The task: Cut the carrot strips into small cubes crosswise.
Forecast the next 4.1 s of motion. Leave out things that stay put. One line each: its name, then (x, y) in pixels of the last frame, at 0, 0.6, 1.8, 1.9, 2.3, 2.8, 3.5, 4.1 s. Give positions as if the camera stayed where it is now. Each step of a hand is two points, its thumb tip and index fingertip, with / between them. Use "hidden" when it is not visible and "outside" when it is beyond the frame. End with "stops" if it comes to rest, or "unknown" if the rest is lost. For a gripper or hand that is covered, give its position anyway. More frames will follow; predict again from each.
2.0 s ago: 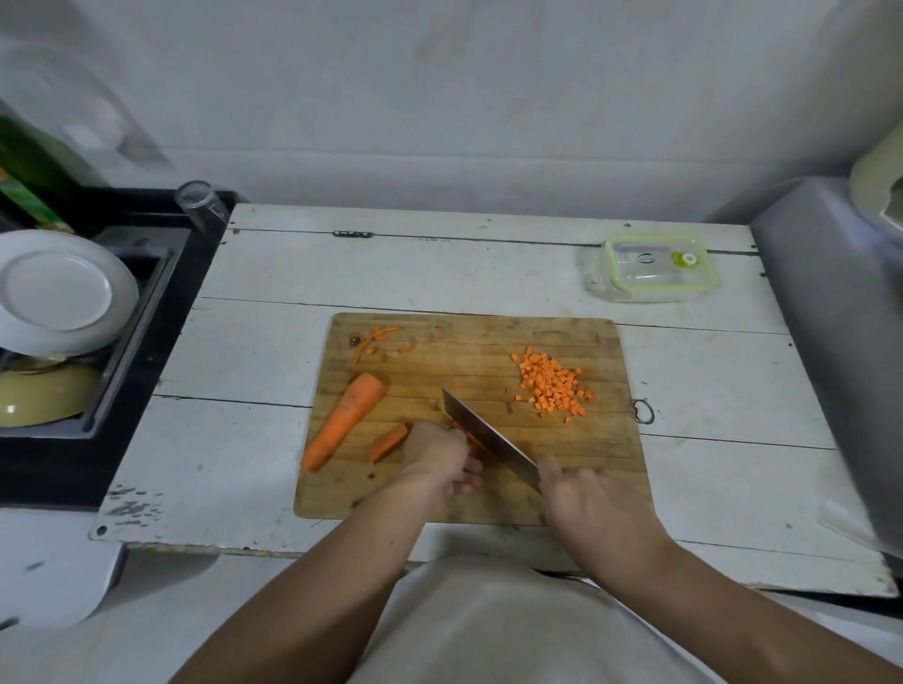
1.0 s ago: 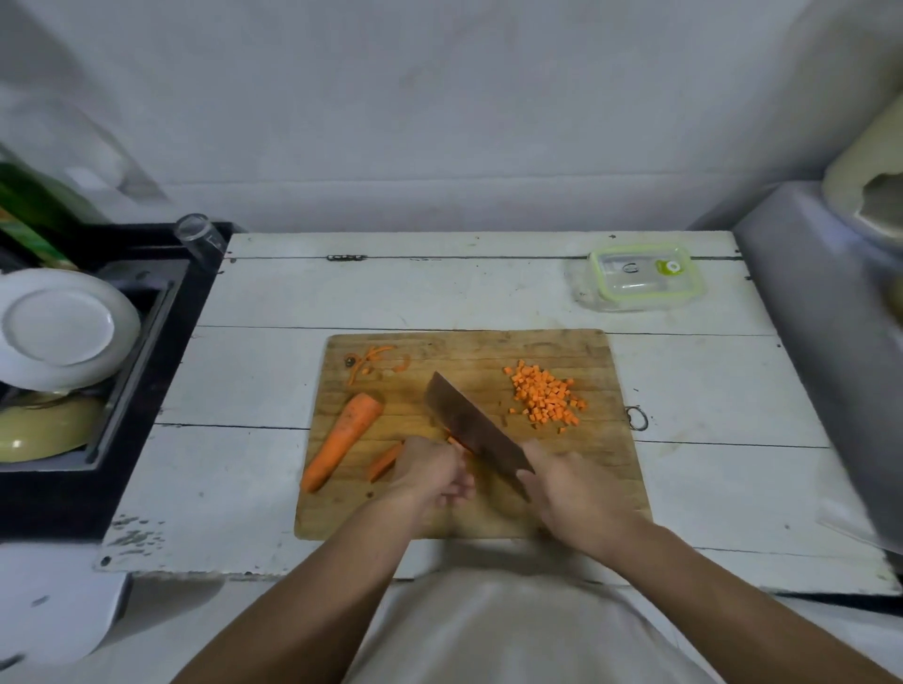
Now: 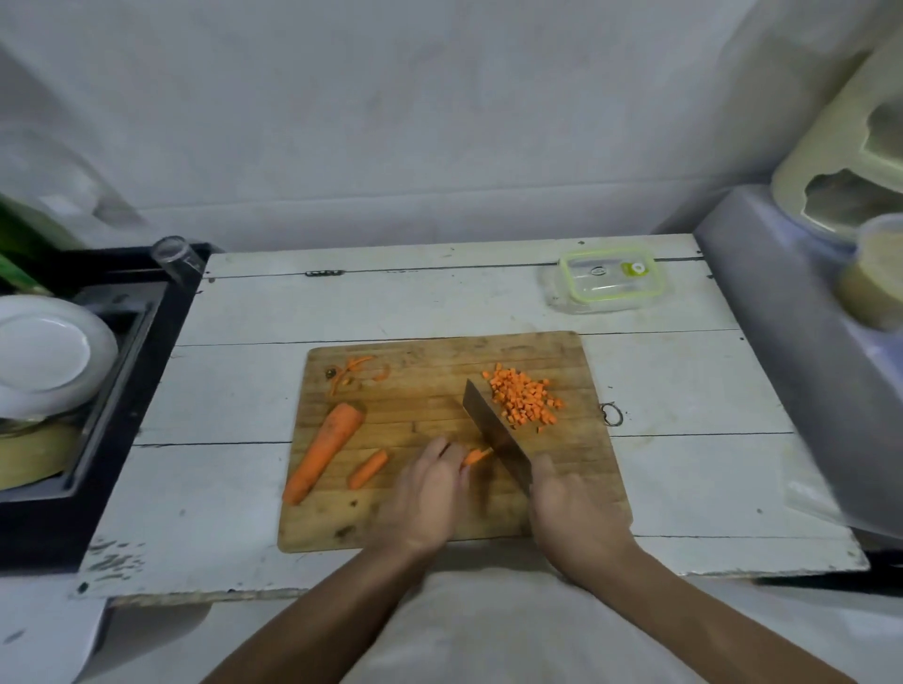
cleaver with wooden handle: (501, 440) (491, 454) (485, 461) (475, 458) (485, 454) (478, 444) (482, 471) (479, 471)
thin carrot strips: (474, 457) (465, 455) (459, 460) (458, 461) (456, 463) (449, 469) (446, 473) (444, 475)
left hand: (467, 462)/(469, 457) (450, 478)/(459, 470) (443, 485)/(461, 460) (445, 484)/(463, 458) (441, 484)/(453, 467) (435, 482)/(441, 474) (441, 473)/(439, 490) (437, 478)/(437, 487)
right hand: (551, 489)/(538, 480) (551, 505)/(536, 492) (545, 514)/(530, 501) (536, 519)/(514, 495) (534, 499)/(525, 490) (522, 491)/(520, 486) (533, 524)/(524, 511) (524, 513)/(524, 508)

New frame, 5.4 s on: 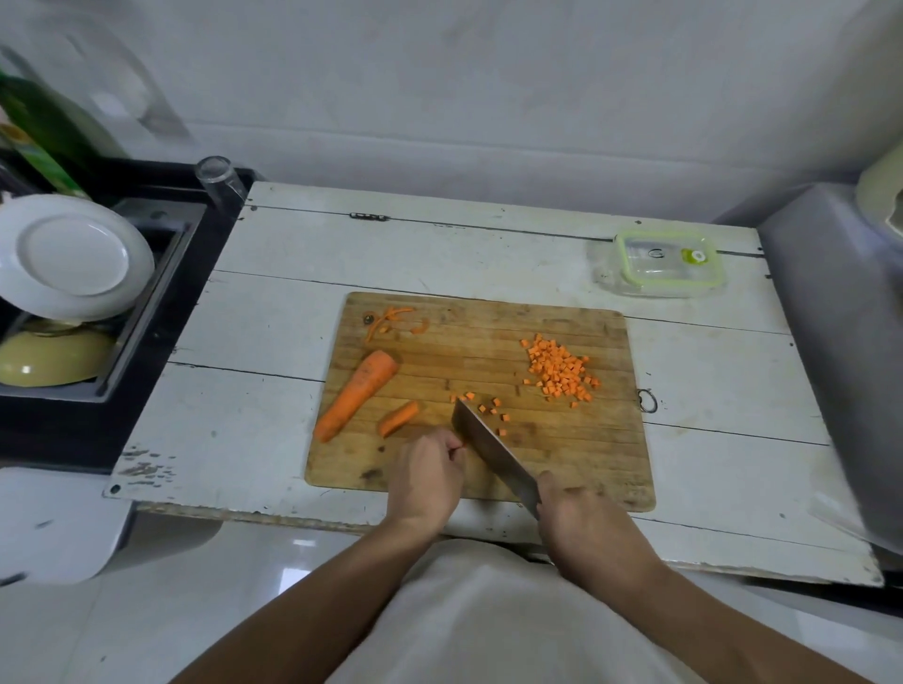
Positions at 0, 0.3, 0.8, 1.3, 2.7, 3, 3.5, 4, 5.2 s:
cleaver with wooden handle: (499, 457) (492, 428) (496, 431) (550, 386) (510, 379) (545, 379) (520, 402) (536, 391) (562, 397)
short carrot piece: (398, 417) (398, 417) (399, 419) (428, 410) (426, 409) (456, 404) (468, 408) (472, 415) (489, 420)
left hand: (461, 444)/(463, 453) (460, 446)/(463, 457) (400, 429)/(392, 412) (430, 412)/(425, 394) (425, 415)/(421, 400) (462, 412)/(450, 409) (461, 414)/(465, 415) (471, 408)/(466, 420) (483, 398)/(471, 416)
right hand: (550, 511)/(542, 493) (530, 470)/(532, 465) (543, 476)/(537, 464) (582, 428)/(580, 417) (536, 423)/(533, 424) (572, 418)/(577, 430) (548, 434)/(553, 456) (564, 425)/(563, 438) (584, 431)/(585, 451)

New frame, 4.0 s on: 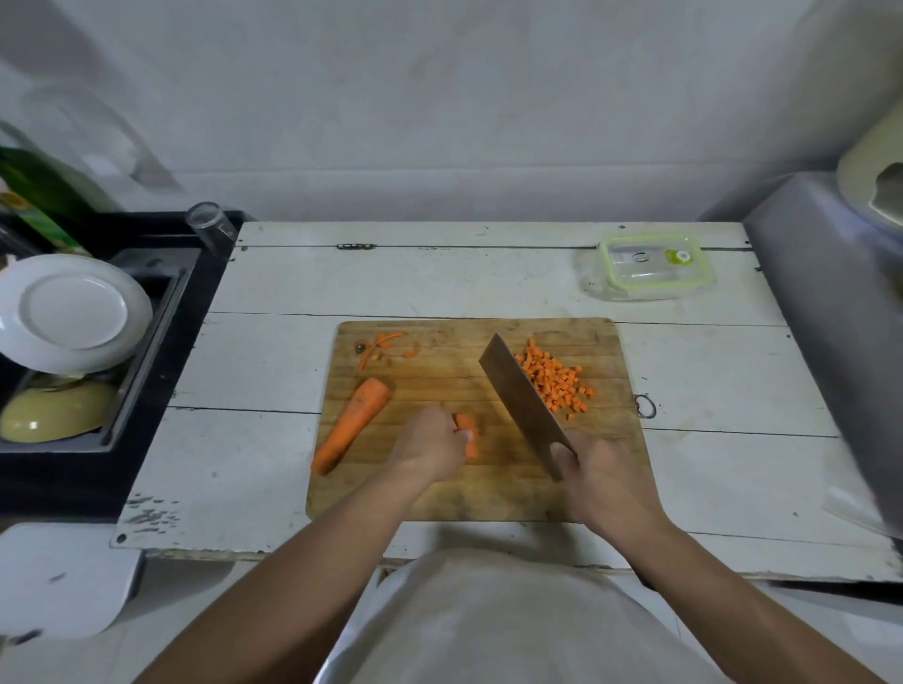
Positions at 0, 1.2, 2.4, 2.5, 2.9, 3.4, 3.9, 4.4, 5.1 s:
cleaver with wooden handle: (528, 408) (553, 411) (511, 448) (512, 451) (507, 452) (508, 453) (510, 450) (514, 451) (506, 445)
short carrot piece: (467, 436) (485, 439) (486, 452) (485, 452) (484, 451) (484, 452) (492, 454) (492, 453) (485, 450)
left hand: (466, 428)/(461, 442) (477, 418)/(466, 437) (493, 453)/(499, 468) (494, 453)/(500, 468) (496, 454)/(504, 464) (495, 455)/(504, 463) (494, 456)/(504, 466) (501, 461)/(509, 464) (495, 454)/(501, 466)
right hand: (557, 440)/(559, 453) (578, 444)/(582, 465) (554, 480)/(556, 480) (555, 484)/(559, 481) (599, 544)/(586, 512) (583, 507)/(573, 490) (597, 525)/(588, 506) (589, 498)/(563, 488) (575, 505)/(552, 483)

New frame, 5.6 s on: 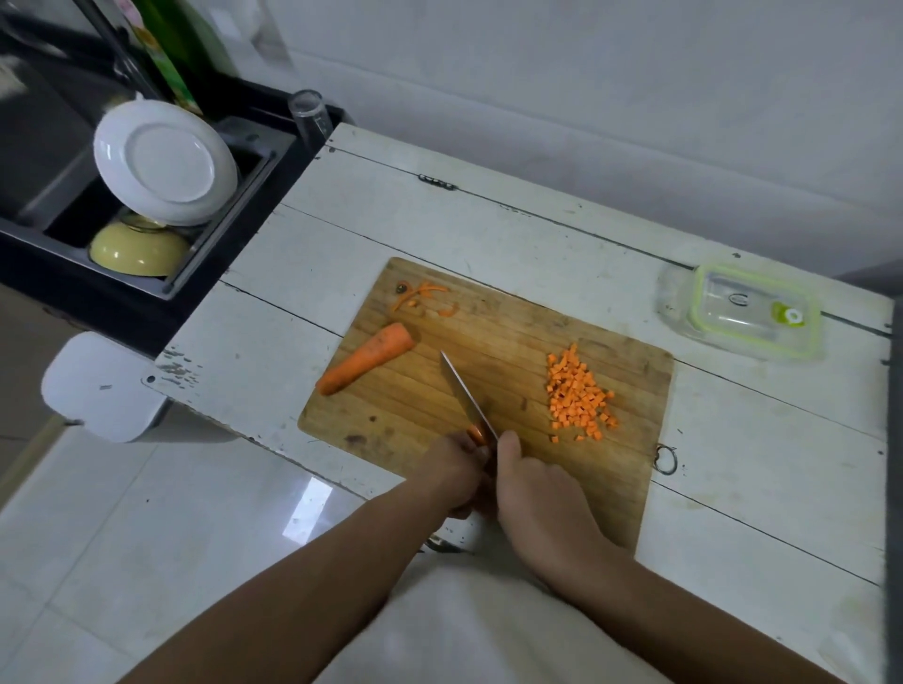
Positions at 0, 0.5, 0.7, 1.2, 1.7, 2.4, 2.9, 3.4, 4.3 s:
cleaver with wooden handle: (474, 403) (517, 411) (532, 414) (473, 439) (462, 451) (448, 447) (437, 429) (506, 404) (607, 424)
short carrot piece: (477, 437) (483, 450) (482, 443) (451, 448) (452, 456) (450, 445) (447, 446) (444, 448) hidden
left hand: (487, 444)/(489, 457) (471, 443)/(484, 430) (470, 443)/(478, 432) (437, 450)/(452, 466) (443, 457)/(453, 468) (436, 468)/(460, 468) (443, 450)/(462, 465) (436, 433)/(439, 451) (474, 396)/(474, 399)
right hand: (508, 473)/(502, 444) (540, 459)/(546, 447) (554, 465)/(562, 445) (503, 489)/(508, 483) (513, 513)/(499, 489) (507, 509)/(492, 485) (491, 491)/(476, 466) (533, 455)/(532, 443) (620, 471)/(613, 465)

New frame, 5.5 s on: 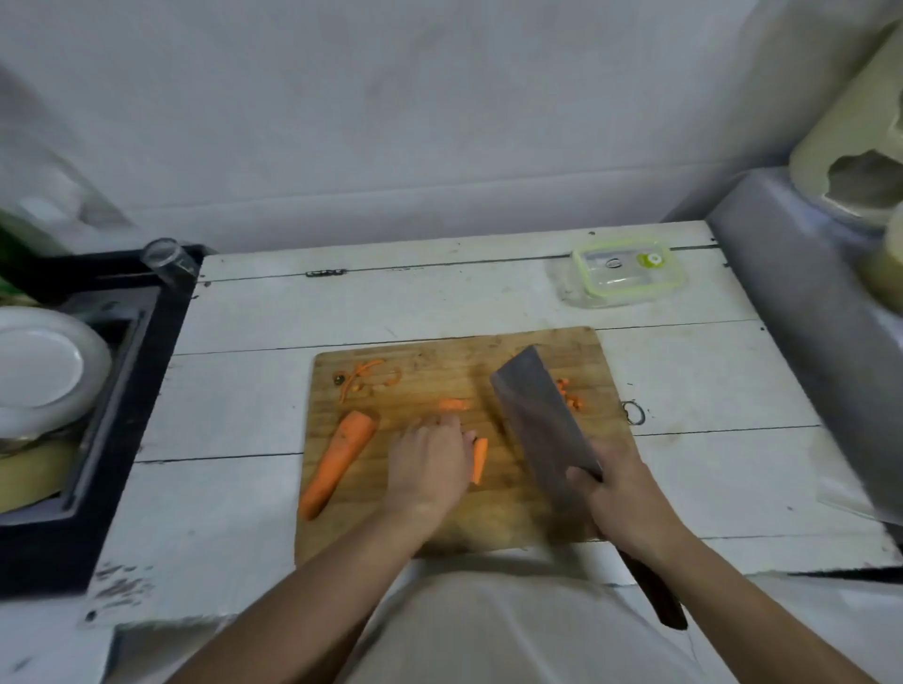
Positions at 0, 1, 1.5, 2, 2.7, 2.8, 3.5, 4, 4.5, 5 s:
cleaver with wooden handle: (547, 426) (524, 452) (511, 461) (510, 468) (534, 450) (537, 455) (515, 469) (486, 451) (545, 440) (568, 430)
carrot slab cut into sticks: (478, 460) (497, 462) stops
left hand: (475, 430)/(457, 434) (490, 459)/(492, 469) (489, 461)/(487, 464) (481, 471)/(486, 466) (491, 467)/(490, 470) (488, 471)/(486, 474) (488, 462)/(489, 469) (489, 461)/(497, 469) (461, 447)/(466, 455) (506, 425)/(510, 401)
right hand: (577, 467)/(565, 467) (569, 505)/(564, 492) (581, 531)/(554, 495) (578, 534)/(552, 495) (565, 487)/(568, 476) (570, 496)/(572, 485) (580, 523)/(563, 504) (564, 510)/(532, 471) (580, 476)/(569, 474) (599, 463)/(584, 455)

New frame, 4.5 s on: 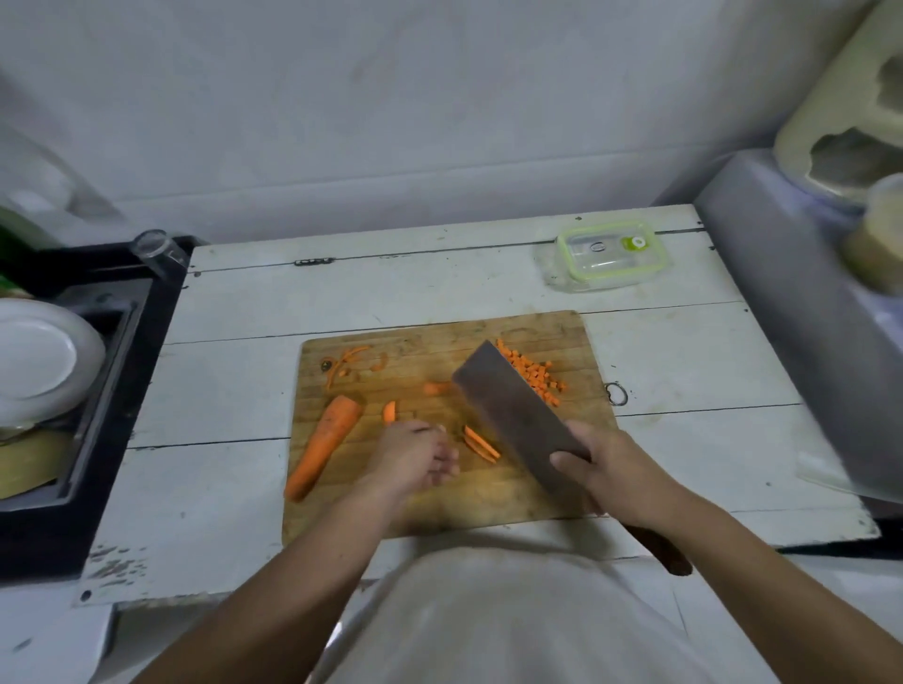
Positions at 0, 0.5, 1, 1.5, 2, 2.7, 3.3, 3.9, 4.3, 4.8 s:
cleaver with wooden handle: (523, 419) (545, 407) (610, 398) (552, 420) (536, 421) (533, 414) (503, 378) (444, 365) (445, 360) (515, 372)
short carrot piece: (389, 415) (389, 415) (389, 415) (389, 415) (389, 415) (389, 415) hidden hidden hidden (413, 440)
carrot slab cut into sticks: (481, 444) (481, 444) (487, 443) (474, 433) (465, 442) (473, 429) (458, 445) (458, 445) (458, 445) hidden
left hand: (444, 428)/(449, 436) (487, 405)/(491, 382) (486, 438)/(499, 422) (471, 428)/(463, 420) (445, 410)/(440, 390) (472, 432)/(472, 429) (433, 382)/(426, 400) (423, 387)/(427, 400) (423, 386)/(430, 398) (419, 453)/(412, 443)
right hand: (558, 453)/(546, 451) (575, 439)/(560, 431) (624, 434)/(615, 428) (583, 456)/(574, 451) (566, 456)/(566, 460) (560, 454)/(553, 450) (523, 409)/(520, 407) (457, 399)/(459, 400) (459, 390)/(457, 388) (534, 406)/(526, 399)

